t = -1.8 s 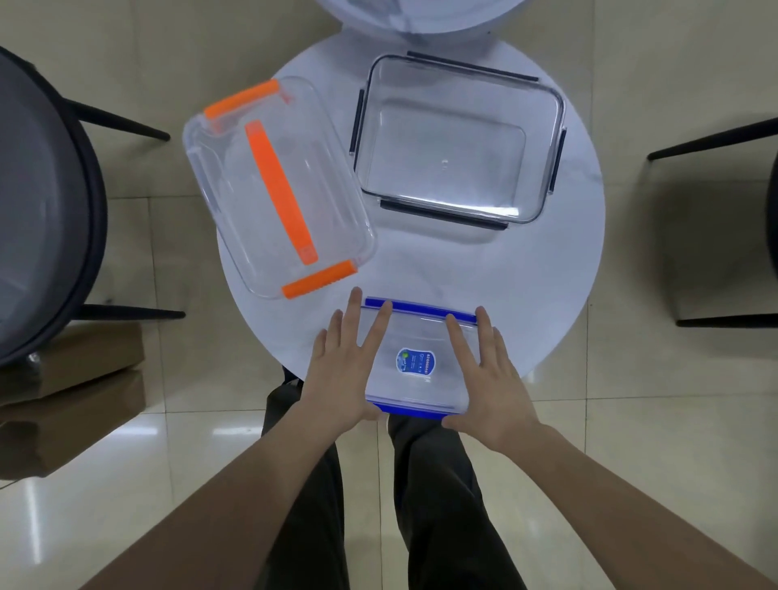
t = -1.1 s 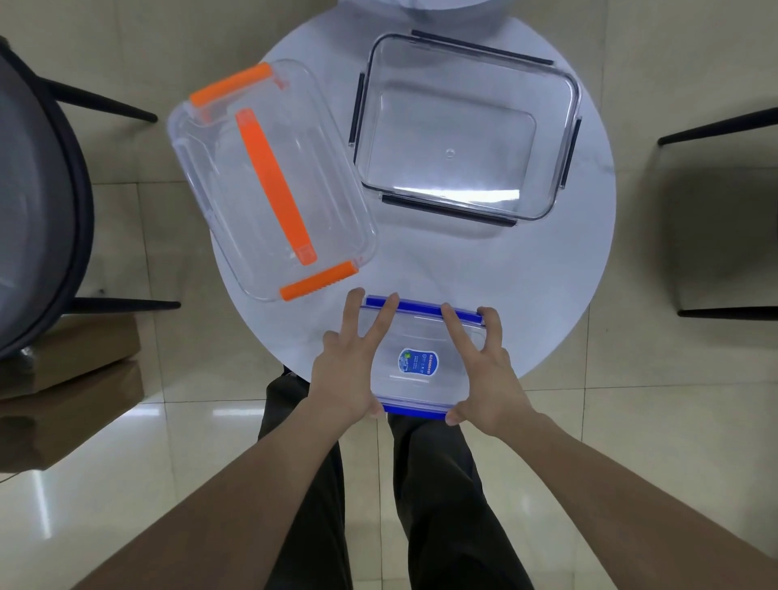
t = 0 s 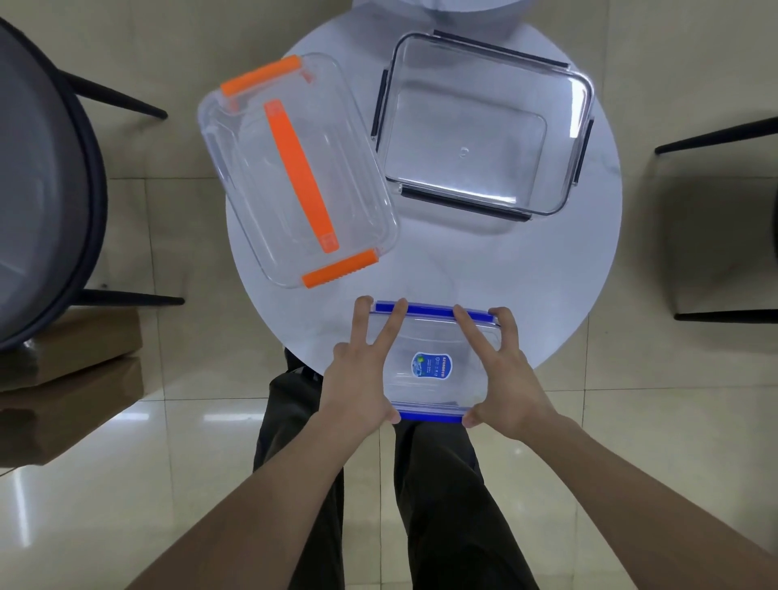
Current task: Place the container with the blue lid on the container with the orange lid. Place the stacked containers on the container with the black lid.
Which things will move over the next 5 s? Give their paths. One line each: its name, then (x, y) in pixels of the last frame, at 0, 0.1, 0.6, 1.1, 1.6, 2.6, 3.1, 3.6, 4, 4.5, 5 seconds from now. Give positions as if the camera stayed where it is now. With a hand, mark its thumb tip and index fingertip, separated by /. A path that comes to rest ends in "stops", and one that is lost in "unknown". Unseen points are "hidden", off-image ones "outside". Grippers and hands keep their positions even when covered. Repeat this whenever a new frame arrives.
clear container with blue lid: (432, 365) (426, 366) (396, 377) (331, 354) (281, 237) (286, 127) (285, 132) (274, 133) (274, 141) stops
left hand: (407, 407)/(398, 297) (404, 406)/(391, 298) (374, 415)/(351, 303) (312, 399)/(249, 271) (249, 308)/(209, 125) (210, 153)/(177, 72) (212, 105)/(180, 34) (217, 135)/(193, 131) (221, 149)/(193, 146) (231, 155)/(198, 156) (234, 154)/(194, 155)
right hand: (455, 417)/(460, 308) (453, 418)/(456, 309) (426, 425)/(431, 315) (378, 418)/(372, 295) (333, 329)/(333, 172) (349, 170)/(406, 115) (358, 193)/(397, 172) (366, 152)/(375, 154) (358, 161)/(372, 170) (349, 168)/(379, 176) (346, 175)/(378, 170)

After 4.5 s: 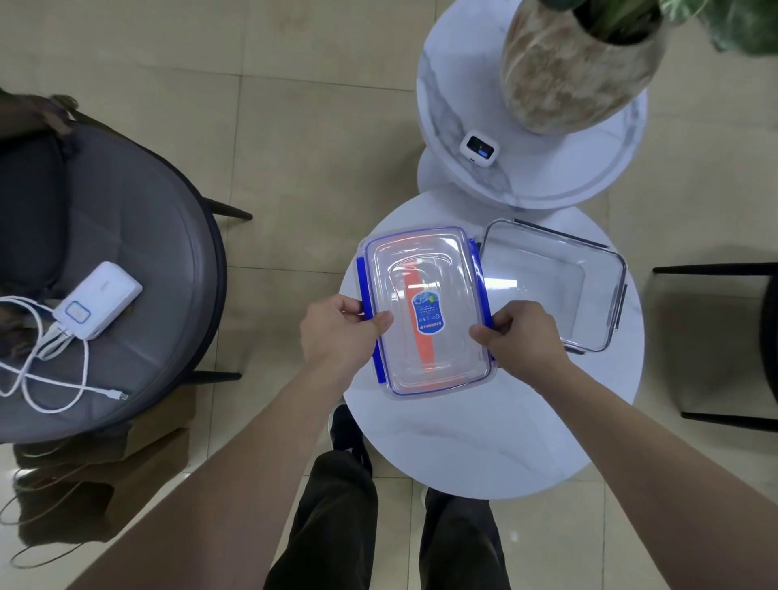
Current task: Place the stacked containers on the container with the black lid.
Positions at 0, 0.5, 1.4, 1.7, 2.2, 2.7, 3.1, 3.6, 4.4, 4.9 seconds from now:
clear container with blue lid: (427, 311) (427, 312) (428, 312) (428, 311) (428, 311) (428, 349) stops
clear container with orange lid: (419, 316) (419, 316) (419, 316) (419, 316) (419, 314) (422, 349) stops
left hand: (390, 315)/(365, 313) (394, 316)/(367, 315) (392, 315)/(367, 313) (391, 307)/(357, 303) (394, 312)/(367, 317) (402, 381)/(383, 377) (403, 382)/(382, 376) (377, 355)/(346, 338) (377, 338)/(339, 305) (380, 340)/(340, 304)
right hand: (470, 327)/(490, 332) (470, 334)/(493, 331) (468, 328)/(489, 332) (469, 325)/(483, 329) (474, 327)/(474, 330) (475, 339)/(484, 324) (479, 334)/(482, 329) (469, 407)/(485, 379) (431, 424)/(447, 390) (429, 422)/(451, 388)

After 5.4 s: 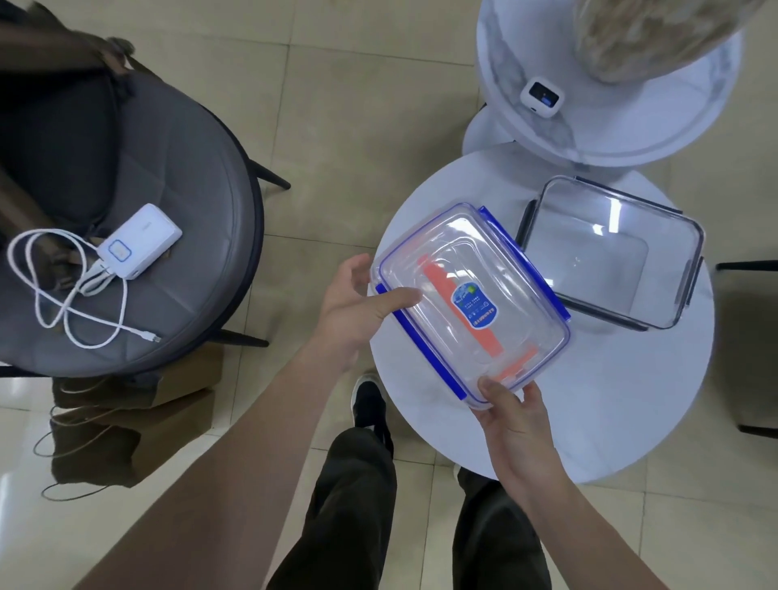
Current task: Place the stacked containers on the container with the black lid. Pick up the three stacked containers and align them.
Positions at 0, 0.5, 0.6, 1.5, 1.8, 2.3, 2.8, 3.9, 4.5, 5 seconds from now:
clear container with blue lid: (473, 304) (474, 311) (474, 308) (474, 312) (470, 305) (432, 271) (508, 203) (735, 205) (745, 203) (744, 205)
clear container with orange lid: (462, 308) (462, 316) (462, 313) (458, 313) (451, 307) (413, 276) (484, 214) (715, 231) (724, 229) (722, 231)
left hand: (419, 295)/(377, 259) (418, 304)/(384, 284) (417, 299)/(386, 280) (417, 294)/(368, 255) (411, 287)/(359, 247) (363, 255)/(305, 215) (434, 191)/(346, 152) (668, 220)/(586, 209) (680, 208)/(588, 209) (678, 209)/(587, 210)
right hand: (480, 384)/(493, 351) (500, 388)/(501, 356) (497, 388)/(497, 355) (503, 377)/(505, 341) (501, 378)/(500, 337) (466, 350)/(465, 309) (560, 293)/(538, 262) outside outside outside

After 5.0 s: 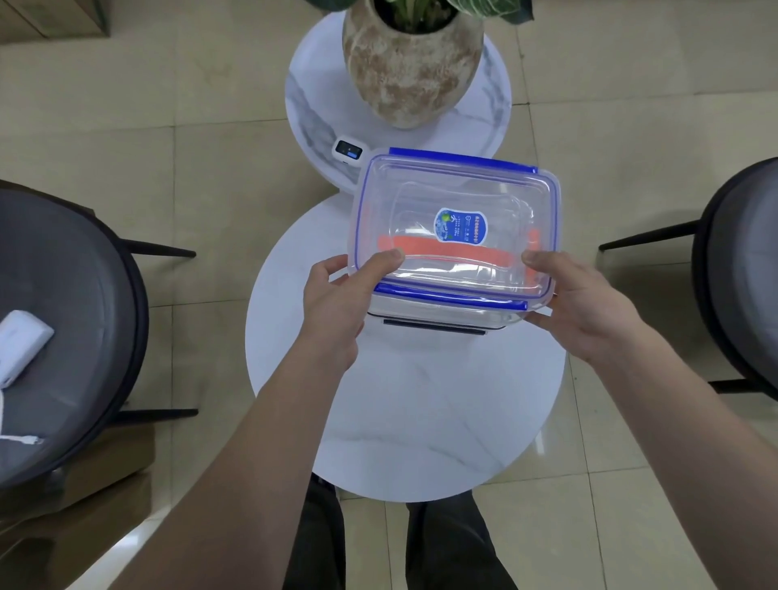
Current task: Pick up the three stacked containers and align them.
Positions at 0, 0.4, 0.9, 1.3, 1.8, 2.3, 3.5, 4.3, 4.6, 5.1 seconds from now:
clear container with blue lid: (458, 229) (462, 230) (466, 231) (466, 229) (466, 229) (466, 229) (469, 211) (477, 208) (511, 203) (572, 202)
clear container with orange lid: (451, 252) (454, 253) (459, 254) (458, 252) (457, 251) (458, 253) (452, 246) (459, 243) (484, 238) (531, 235)
clear container with black lid: (441, 297) (441, 297) (441, 297) (441, 297) (441, 297) (441, 297) (440, 287) (444, 286) (467, 280) (502, 272)
left hand: (394, 246)/(353, 253) (398, 249)/(355, 258) (408, 254)/(363, 266) (406, 250)/(361, 262) (405, 248)/(361, 261) (401, 244)/(366, 260) (412, 312)/(372, 285) (405, 301)/(372, 284) (424, 290)/(393, 272) (451, 272)/(429, 245)
right hand: (520, 257)/(523, 247) (522, 257)/(523, 247) (529, 253)/(526, 245) (526, 254)/(525, 245) (528, 254)/(526, 244) (548, 245)/(528, 241) (473, 319)/(505, 310) (481, 315)/(497, 323) (498, 315)/(511, 325) (516, 316)/(523, 333)

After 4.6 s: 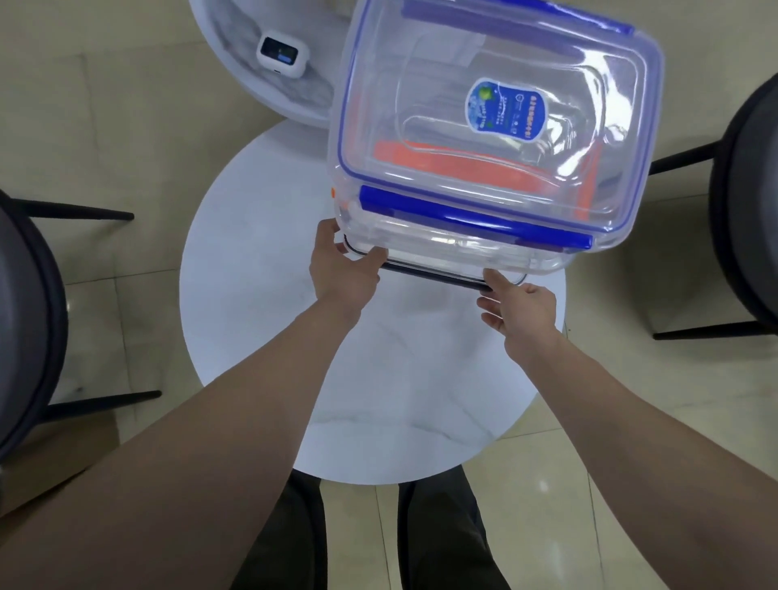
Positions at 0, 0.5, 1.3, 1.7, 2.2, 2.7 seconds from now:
clear container with blue lid: (501, 116) (581, 110) (642, 107) (643, 79) (633, 70) (627, 64)
clear container with orange lid: (466, 168) (526, 161) (574, 154) (577, 134) (568, 125) (564, 122)
clear container with black lid: (446, 225) (489, 214) (515, 199) (512, 182) stops
left hand: (391, 241)/(351, 219) (426, 217)/(397, 183) (445, 185)/(414, 187) (439, 161)/(418, 167) (437, 151)/(417, 155) (438, 149)/(418, 159)
right hand: (486, 268)/(502, 279) (508, 268)/(516, 287) (505, 265)/(500, 279) (494, 250)/(493, 261) (488, 246)/(486, 257) (490, 241)/(490, 264)

